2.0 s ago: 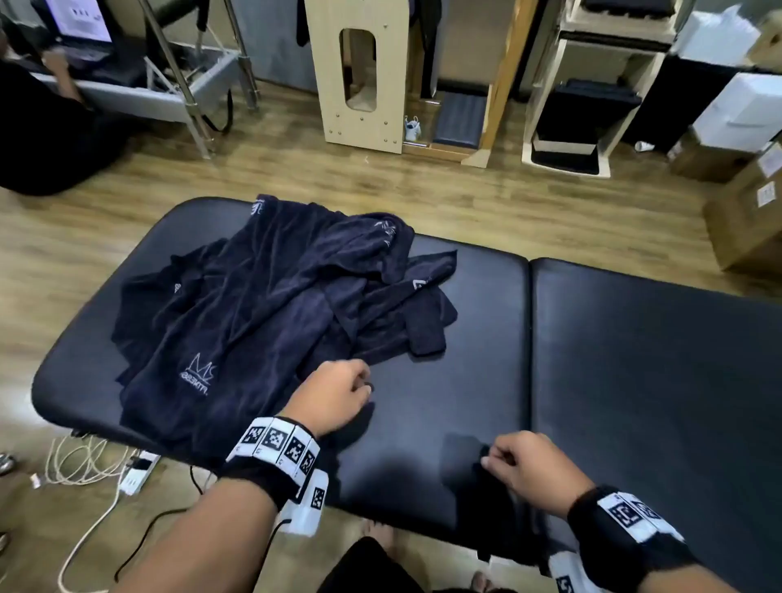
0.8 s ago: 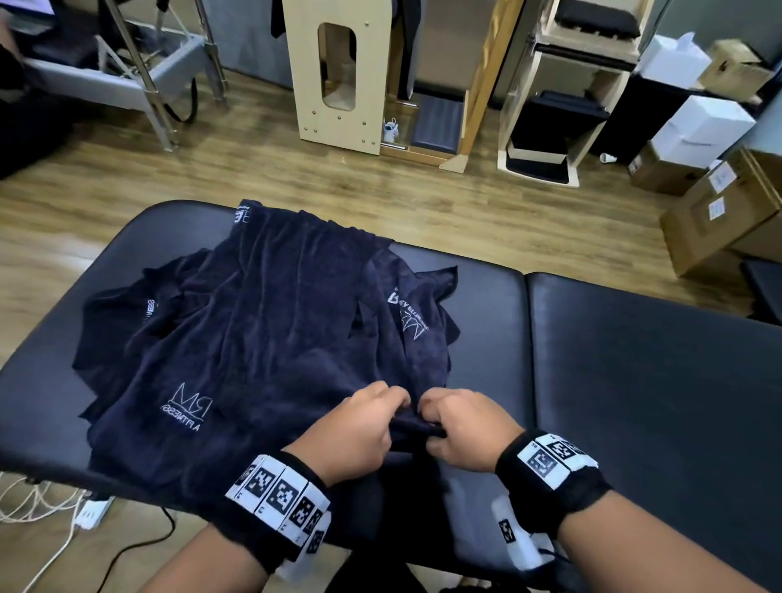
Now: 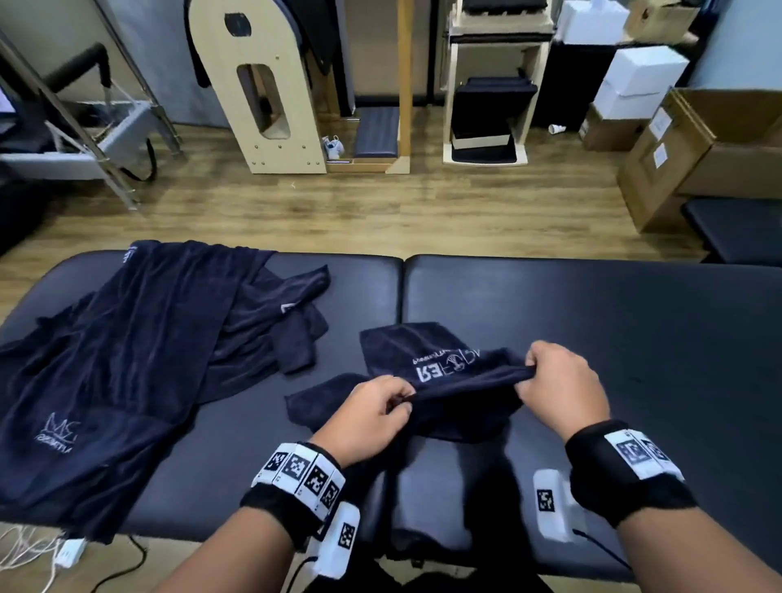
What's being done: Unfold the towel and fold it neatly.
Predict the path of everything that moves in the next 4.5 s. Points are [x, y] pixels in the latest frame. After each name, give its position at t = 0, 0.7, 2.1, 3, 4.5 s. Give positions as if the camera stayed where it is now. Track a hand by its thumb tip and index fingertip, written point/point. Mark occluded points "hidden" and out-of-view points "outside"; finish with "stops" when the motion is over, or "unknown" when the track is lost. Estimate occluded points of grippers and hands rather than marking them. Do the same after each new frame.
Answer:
navy towel with white logo: [422, 383] [487, 389] [506, 406] [533, 354] [509, 343]
left hand: [405, 409]/[411, 410] [440, 406]/[447, 399] [501, 356]/[527, 361] [429, 255]/[453, 260] [395, 389]/[415, 388]
right hand: [531, 383]/[531, 374] [543, 387]/[555, 384] [521, 372]/[541, 360] [652, 345]/[655, 358] [645, 442]/[634, 448]

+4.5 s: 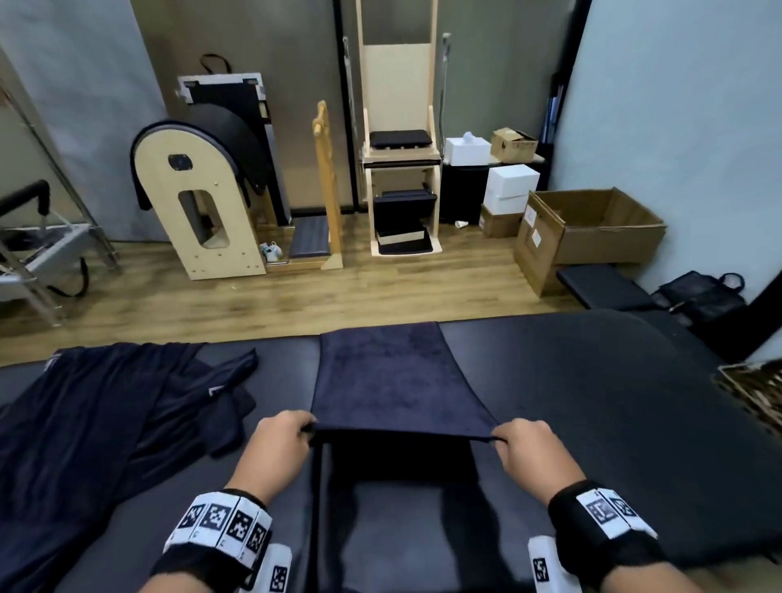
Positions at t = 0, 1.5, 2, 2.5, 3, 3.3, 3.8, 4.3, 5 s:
navy towel with white logo: [393, 385] [393, 390] [398, 395] [390, 379] [370, 277] [386, 373] [397, 473] [395, 443] [397, 453]
left hand: [300, 436]/[318, 434] [327, 321]/[329, 327] [337, 334]/[338, 333] [320, 321]/[319, 320] [287, 254]/[290, 254] [298, 415]/[317, 402] [307, 527]/[311, 534] [314, 396]/[318, 392] [331, 444]/[331, 436]
right hand: [502, 446]/[498, 454] [439, 315]/[439, 316] [433, 326]/[432, 326] [441, 318]/[446, 312] [460, 252]/[453, 239] [477, 402]/[465, 397] [501, 521]/[499, 522] [464, 408]/[468, 388] [469, 457]/[464, 459]

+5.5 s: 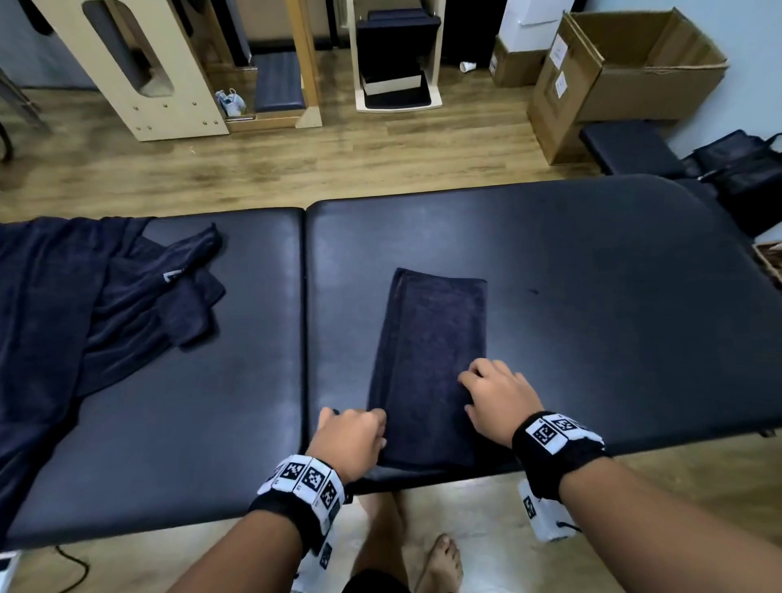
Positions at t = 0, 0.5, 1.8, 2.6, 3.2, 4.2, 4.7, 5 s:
navy towel with white logo: [431, 364] [431, 361] [438, 325] [593, 267] [641, 205] stops
left hand: [382, 438]/[378, 434] [386, 471]/[388, 439] [410, 309]/[394, 301] [601, 250]/[594, 250] [622, 252]/[612, 265] outside outside outside
right hand: [468, 409]/[466, 389] [474, 461]/[462, 439] [465, 313]/[477, 320] [662, 244]/[661, 243] [710, 237]/[716, 232] [532, 501]/[540, 494] [365, 562]/[368, 548] [244, 591]/[251, 581]

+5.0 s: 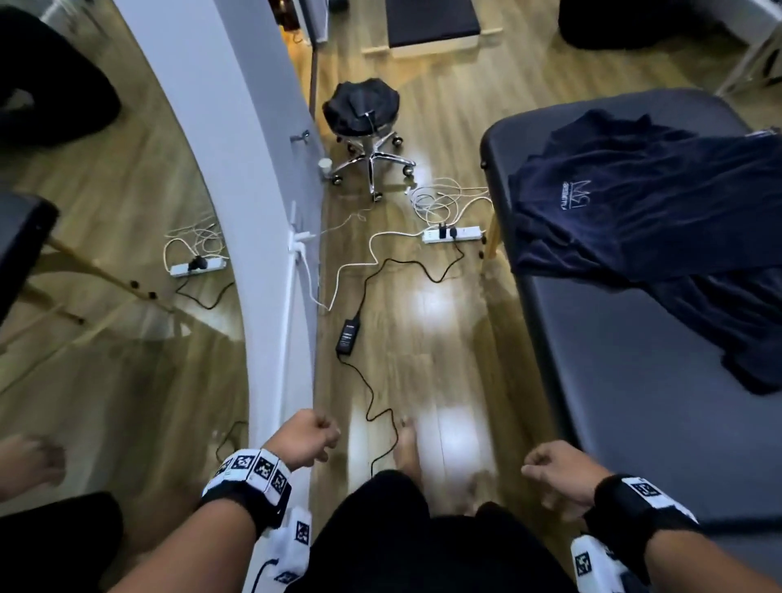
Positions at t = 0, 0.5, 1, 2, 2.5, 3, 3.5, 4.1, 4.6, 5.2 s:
navy towel with white logo: [660, 208] [660, 208] [680, 205] [757, 271] outside outside outside outside outside outside
left hand: [333, 433]/[333, 442] [404, 293]/[400, 297] [562, 226]/[558, 228] [744, 248]/[771, 254] outside outside outside outside outside outside
right hand: [523, 469]/[527, 473] [543, 310]/[547, 309] [589, 261]/[600, 252] [776, 367]/outside outside outside unknown

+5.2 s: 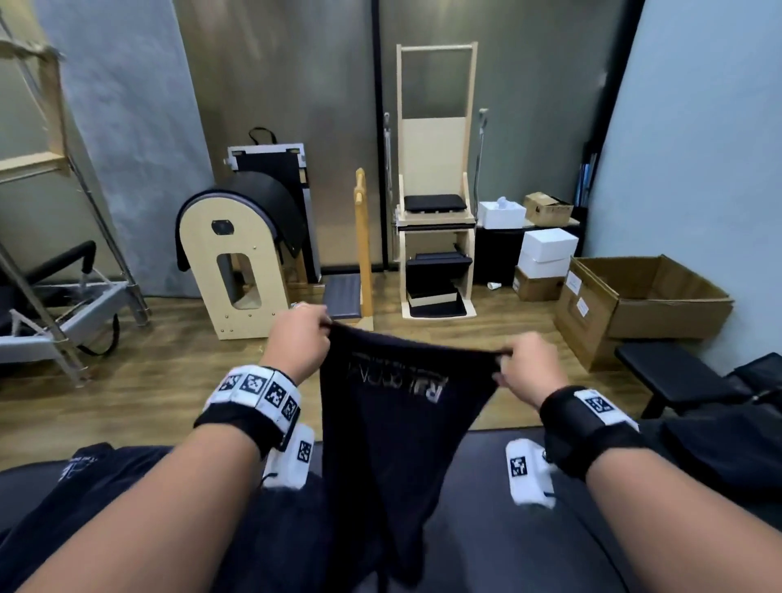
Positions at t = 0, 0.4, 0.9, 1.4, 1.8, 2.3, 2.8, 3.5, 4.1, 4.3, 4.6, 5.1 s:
navy towel with white logo: [391, 434] [389, 289] [513, 543] outside outside outside [526, 587] [516, 553] [514, 404] [522, 492] outside outside
left hand: [318, 329]/[331, 326] [285, 210]/[297, 196] [386, 562]/[399, 542] outside outside [473, 505]/[475, 509] [478, 508]/[479, 510] [437, 464]/[431, 465] [412, 399]/[416, 402] [423, 541]/[429, 547] outside outside
right hand: [506, 365]/[498, 366] [567, 246]/[551, 227] outside/[661, 587] outside outside [604, 523]/[596, 523] [554, 511]/[547, 511] [580, 468]/[580, 475] [634, 398]/[626, 387] [661, 537]/[635, 508] outside outside

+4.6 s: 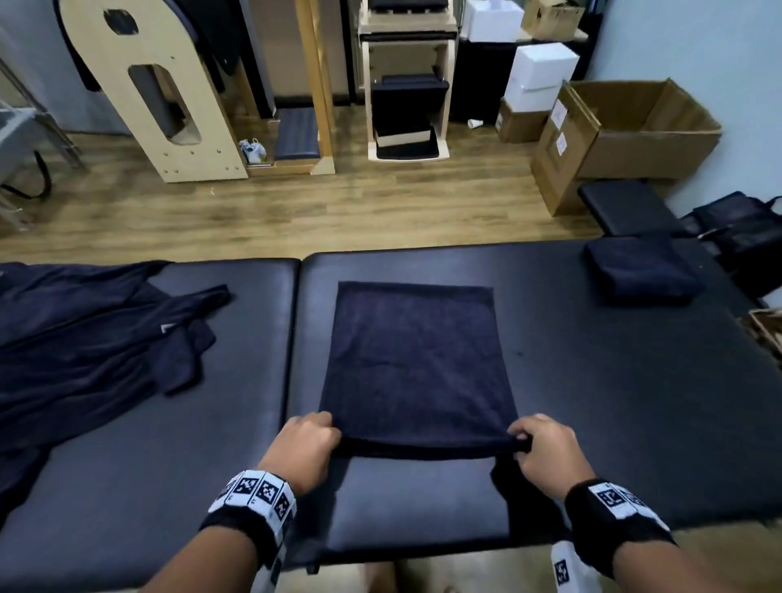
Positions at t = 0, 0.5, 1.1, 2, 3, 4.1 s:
navy towel with white logo: [418, 367] [425, 389] [432, 331] [433, 357] [459, 358] [492, 341]
left hand: [304, 478]/[315, 471] [317, 468]/[329, 461] [353, 291]/[356, 280] [384, 394]/[374, 374] [406, 408]/[413, 396] [466, 351]/[455, 350]
right hand: [528, 460]/[509, 444] [525, 476]/[512, 473] [521, 319]/[527, 307] [445, 384]/[447, 378] [490, 424]/[493, 417] [515, 345]/[521, 350]

